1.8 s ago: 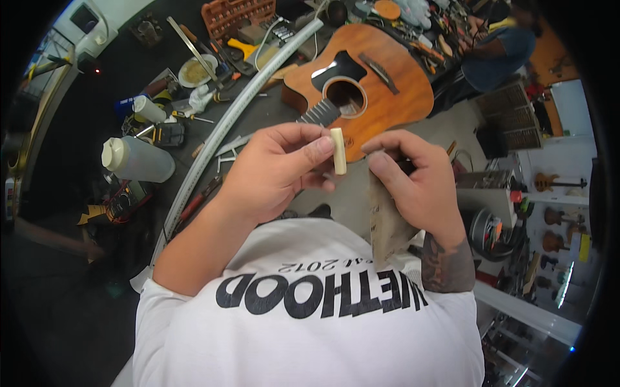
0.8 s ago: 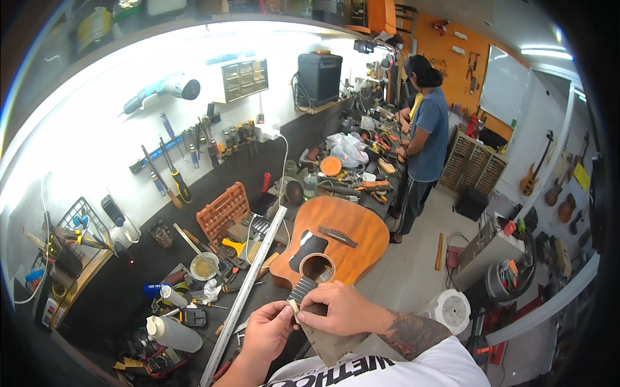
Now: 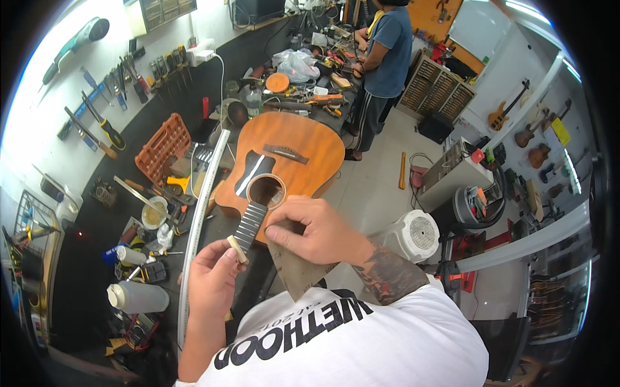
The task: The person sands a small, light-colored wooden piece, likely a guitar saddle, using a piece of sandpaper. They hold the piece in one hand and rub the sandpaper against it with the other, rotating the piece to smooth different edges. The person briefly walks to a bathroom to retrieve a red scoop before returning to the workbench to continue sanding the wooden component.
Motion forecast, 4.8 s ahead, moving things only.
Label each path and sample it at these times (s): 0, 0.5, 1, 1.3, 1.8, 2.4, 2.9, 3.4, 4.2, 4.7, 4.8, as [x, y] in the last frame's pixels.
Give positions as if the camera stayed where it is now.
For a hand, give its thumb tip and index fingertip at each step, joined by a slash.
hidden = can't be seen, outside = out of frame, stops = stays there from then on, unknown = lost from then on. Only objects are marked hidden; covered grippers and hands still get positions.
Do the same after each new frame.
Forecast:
small cream-colored guitar nut piece: [237, 250] [256, 253] [255, 266] [254, 266] [255, 262] [255, 265] [255, 265] [252, 257] [255, 260] stops
gray-brown sandpaper sheet: [298, 263] [290, 287] [289, 283] [289, 281] [285, 288] [286, 286] [288, 282] [286, 286] [291, 291] [293, 281] [291, 291]
left hand: [231, 250]/[237, 241] [245, 257]/[254, 238] [243, 266]/[256, 250] [243, 266]/[256, 251] [243, 264]/[254, 248] [243, 268]/[254, 250] [246, 266]/[255, 250] [242, 265]/[250, 244] [254, 280]/[256, 251] [255, 279]/[258, 255] [256, 280]/[258, 255]
right hand: [274, 233]/[274, 224] [263, 257]/[263, 250] [260, 254]/[260, 248] [258, 254]/[259, 249] [258, 259]/[258, 254] [261, 260]/[259, 254] [262, 258]/[262, 253] [259, 260]/[260, 255] [264, 262]/[263, 257] stops

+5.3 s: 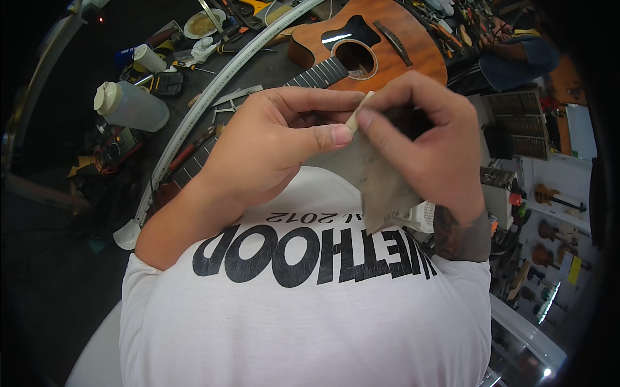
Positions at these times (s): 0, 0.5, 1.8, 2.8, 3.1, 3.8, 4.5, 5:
small cream-colored guitar nut piece: [359, 111] [360, 107] [347, 113] [335, 102] [323, 81] [339, 86] [337, 92] [346, 109]
gray-brown sandpaper sheet: [387, 177] [381, 180] [388, 152] [425, 132] [390, 155] [360, 143] [360, 144] [386, 163]
left hand: [346, 135]/[359, 97] [346, 135]/[356, 100] [334, 131]/[348, 92] [322, 121]/[334, 74] [313, 84]/[308, 64] [326, 108]/[313, 71] [324, 117]/[315, 61] [335, 126]/[319, 58]
right hand: [371, 114]/[377, 109] [367, 120]/[372, 112] [367, 103]/[378, 64] [429, 64]/[431, 47] [395, 102]/[392, 88] [364, 84]/[369, 72] [369, 91]/[375, 83] [375, 107]/[378, 94]

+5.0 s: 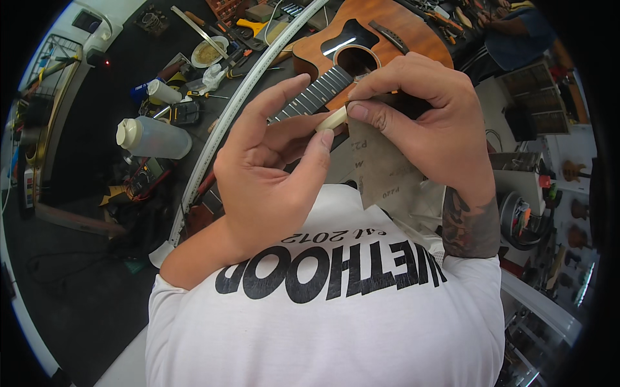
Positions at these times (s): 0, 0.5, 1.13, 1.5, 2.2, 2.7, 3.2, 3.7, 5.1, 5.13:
gray-brown sandpaper sheet: [383, 164] [399, 163] [397, 160] [392, 155] [383, 164] [428, 147] [377, 160] [378, 159] [387, 156] [389, 154]
left hand: [326, 137]/[299, 75] [335, 137]/[304, 75] [333, 136]/[303, 75] [331, 132]/[298, 72] [331, 130]/[293, 68] [324, 124]/[290, 68] [322, 126]/[290, 72] [327, 128]/[296, 73] stops
right hand: [364, 111]/[362, 98] [370, 115]/[369, 103] [369, 112]/[367, 103] [369, 112]/[367, 102] [361, 117]/[359, 104] [414, 98]/[412, 84] [363, 113]/[356, 102] stops

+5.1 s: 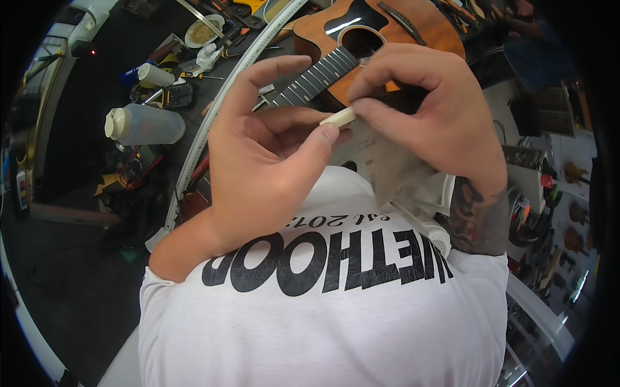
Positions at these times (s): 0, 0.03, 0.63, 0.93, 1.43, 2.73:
small cream-colored guitar nut piece: [340, 118] [342, 117] [331, 111] [336, 114] [355, 117] [209, 201]
gray-brown sandpaper sheet: [397, 162] [399, 160] [430, 147] [384, 179] [427, 176] [275, 202]
left hand: [332, 126]/[302, 63] [332, 125]/[301, 63] [315, 117]/[284, 63] [323, 120]/[292, 67] [345, 122]/[318, 71] [207, 203]/[203, 191]
right hand: [372, 108]/[368, 98] [374, 107]/[370, 97] [421, 98]/[419, 85] [352, 123]/[350, 101] [402, 121]/[399, 101] [232, 209]/[237, 205]

